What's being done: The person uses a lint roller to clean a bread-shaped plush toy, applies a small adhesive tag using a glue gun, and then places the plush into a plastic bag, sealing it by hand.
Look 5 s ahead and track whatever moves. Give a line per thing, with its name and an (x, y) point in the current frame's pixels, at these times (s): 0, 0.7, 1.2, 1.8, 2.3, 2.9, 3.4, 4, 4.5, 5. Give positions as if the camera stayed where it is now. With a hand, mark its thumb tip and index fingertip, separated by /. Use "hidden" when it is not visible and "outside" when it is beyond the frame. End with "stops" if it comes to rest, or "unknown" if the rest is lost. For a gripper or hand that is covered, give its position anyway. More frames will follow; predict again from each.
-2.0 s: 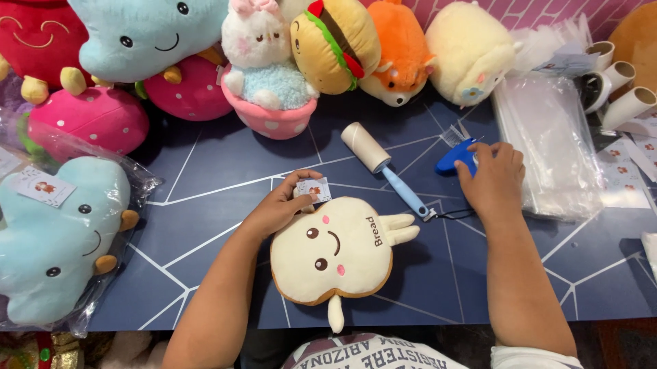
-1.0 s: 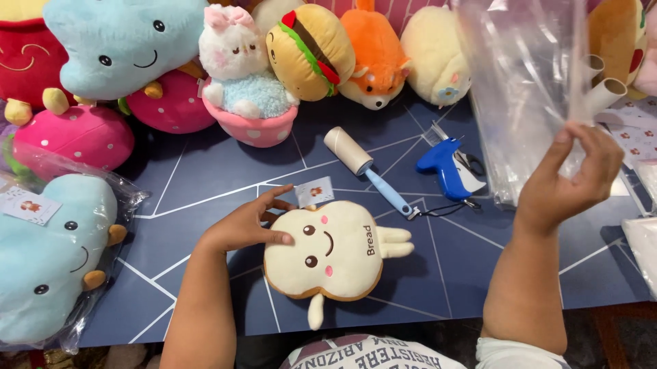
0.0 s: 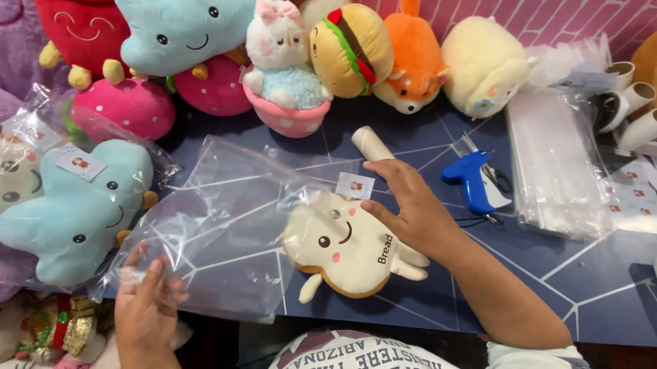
bread-shaped plush toy: (341, 244) (341, 240) (402, 252) (438, 279) (438, 278) (416, 259) (407, 271) (429, 287) (468, 313) (408, 286)
clear plastic bag: (226, 231) (226, 260) (242, 255) (279, 206) (270, 199) (275, 197) (276, 201) (278, 201) (297, 210) (293, 201)
left hand: (159, 264)/(146, 246) (118, 302)/(101, 281) (143, 273)/(136, 250) (206, 162)/(186, 132) (301, 274)/(313, 280) (347, 253)/(356, 237) (337, 258)/(329, 250) (323, 257)/(340, 262) (349, 284)/(371, 272) (339, 268)/(342, 237)
right hand: (365, 205)/(364, 167) (372, 251)/(391, 181) (428, 274)/(433, 211) (492, 260)/(492, 288) (483, 294)/(497, 251) (433, 317)/(426, 304) (416, 318)/(397, 256) (412, 308)/(372, 234) (479, 321)/(412, 247) (383, 265)/(362, 235)

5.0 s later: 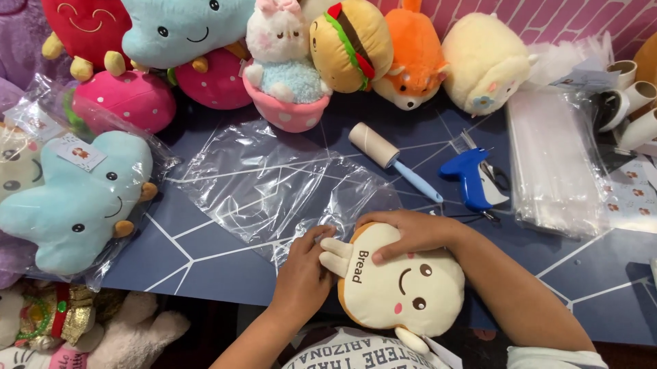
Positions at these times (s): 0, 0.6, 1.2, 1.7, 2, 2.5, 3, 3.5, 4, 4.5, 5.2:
bread-shaped plush toy: (398, 280) (385, 264) (375, 261) (355, 266) (357, 273) (340, 275) (324, 240) (318, 223) (301, 206) (297, 205) (276, 195)
clear plastic bag: (287, 195) (284, 189) (282, 187) (277, 186) (272, 188) (268, 190) (263, 190) (268, 188) (267, 203) (267, 205) (256, 199)
left hand: (331, 262)/(335, 231) (320, 257)/(342, 241) (323, 257)/(344, 228) (322, 272)/(322, 243) (323, 277)/(326, 248) (309, 299)/(311, 272) (296, 278)/(308, 255) (289, 264)/(280, 243) (328, 278)/(327, 269) (322, 248)/(315, 208) (290, 208)/(295, 177)
right hand: (373, 259)/(355, 230) (366, 219)/(359, 206) (370, 208)/(356, 192) (389, 236)/(362, 204) (383, 241)/(379, 175) (370, 251)/(374, 246) (371, 253)/(355, 200) (361, 260)/(357, 210) (354, 237)/(371, 195) (348, 236)/(352, 211) (330, 237)/(333, 207)

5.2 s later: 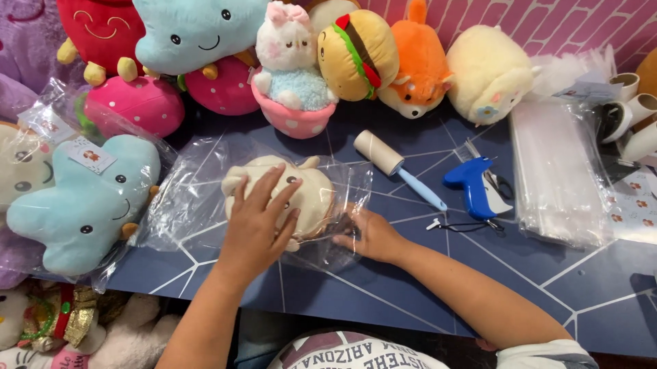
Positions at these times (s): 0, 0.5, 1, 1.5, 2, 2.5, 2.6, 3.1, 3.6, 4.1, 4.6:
bread-shaped plush toy: (281, 200) (254, 191) (251, 195) (251, 197) (255, 200) (256, 194) (257, 195) (265, 193) (255, 200) (258, 205) (260, 205)
clear plastic bag: (262, 203) (261, 200) (268, 205) (280, 210) (287, 212) (284, 206) (290, 209) (292, 201) (291, 210) (290, 209) (298, 216)
left hand: (296, 213)/(301, 182) (294, 217)/(299, 193) (294, 230)/(286, 191) (282, 218)/(271, 185) (252, 202)/(254, 183) (236, 190)/(238, 171) (248, 197)/(254, 181) (261, 213)/(234, 164) (287, 229)/(272, 181) (262, 224)/(231, 180) (261, 221)/(237, 180)
right hand: (333, 242)/(337, 213) (320, 230)/(322, 220) (327, 242)/(313, 220) (323, 224)/(301, 211) (299, 208)/(308, 187) (308, 206)/(314, 192) (302, 196)/(300, 219) (304, 216)/(306, 219) (300, 214)/(304, 216) (299, 233)/(308, 210) (286, 273)/(287, 260)

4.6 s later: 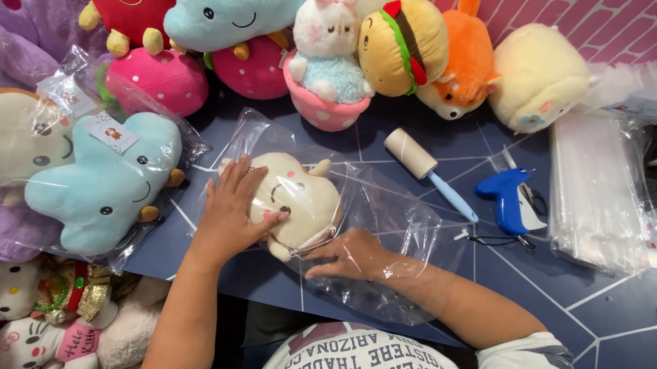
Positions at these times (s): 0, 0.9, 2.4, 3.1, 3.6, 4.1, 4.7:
bread-shaped plush toy: (288, 201) (295, 197) (296, 212) (296, 212) (296, 212) (312, 232) (354, 173)
clear plastic bag: (326, 215) (339, 217) (336, 204) (336, 208) (348, 212) (343, 209) (363, 98)
left hand: (289, 218)/(265, 172) (286, 215)/(271, 173) (239, 195)/(217, 160) (214, 174)/(191, 185) (282, 128)/(280, 124) (308, 137)/(306, 150) (232, 114)/(241, 101)
right hand: (308, 271)/(308, 258) (330, 231)/(315, 236) (508, 203)/(484, 204) (462, 257)/(461, 263) (405, 265)/(383, 253) (426, 219)/(422, 219) (495, 110)/(506, 104)

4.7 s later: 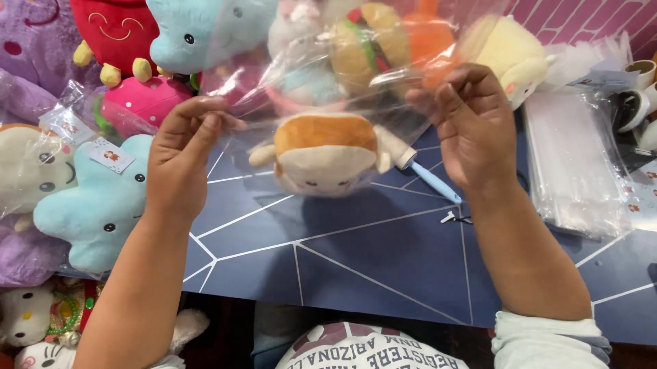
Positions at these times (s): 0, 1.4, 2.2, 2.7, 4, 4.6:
bread-shaped plush toy: (324, 156) (307, 181) stops
clear plastic bag: (328, 92) (330, 229) (332, 229) (333, 236) (324, 243) (328, 239)
left hand: (214, 118)/(222, 107) (297, 263)/(296, 248) (302, 299)/(314, 276) (304, 311)/(305, 284) (360, 249)/(373, 232) (363, 249)/(382, 227)
right hand: (445, 89)/(453, 83) (330, 225)/(314, 206) (308, 349)/(312, 341) (403, 263)/(382, 262) (416, 315)/(411, 315) (426, 297)/(426, 300)

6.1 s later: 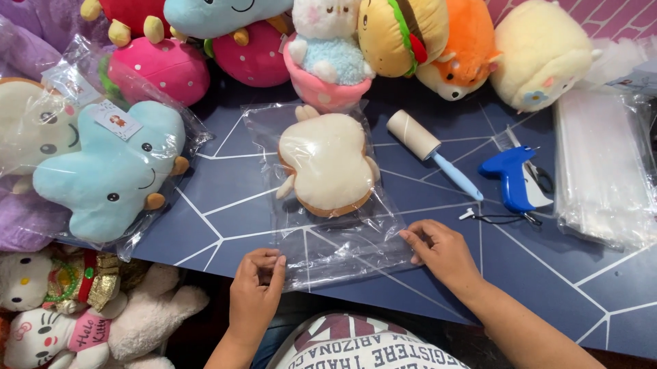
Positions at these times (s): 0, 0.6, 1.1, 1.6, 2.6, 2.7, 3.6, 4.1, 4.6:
clear plastic bag: (328, 197) (327, 195) (327, 192) (326, 192) (328, 193) (327, 194) (326, 188) (326, 183) (325, 182)
left hand: (281, 263)/(275, 265) (344, 287)/(346, 248) (345, 283)/(343, 238) (316, 260)/(329, 229) (299, 297)/(296, 278) (296, 292)/(296, 270) (287, 271)/(286, 267) (281, 249)/(274, 256) (281, 251)/(272, 253)
right hand: (404, 235)/(406, 241) (368, 266)/(353, 236) (364, 266)/(348, 232) (371, 253)/(351, 228) (399, 262)/(392, 255) (398, 258)/(391, 251) (396, 253)/(395, 248) (393, 229)/(395, 229) (400, 221)/(394, 221)

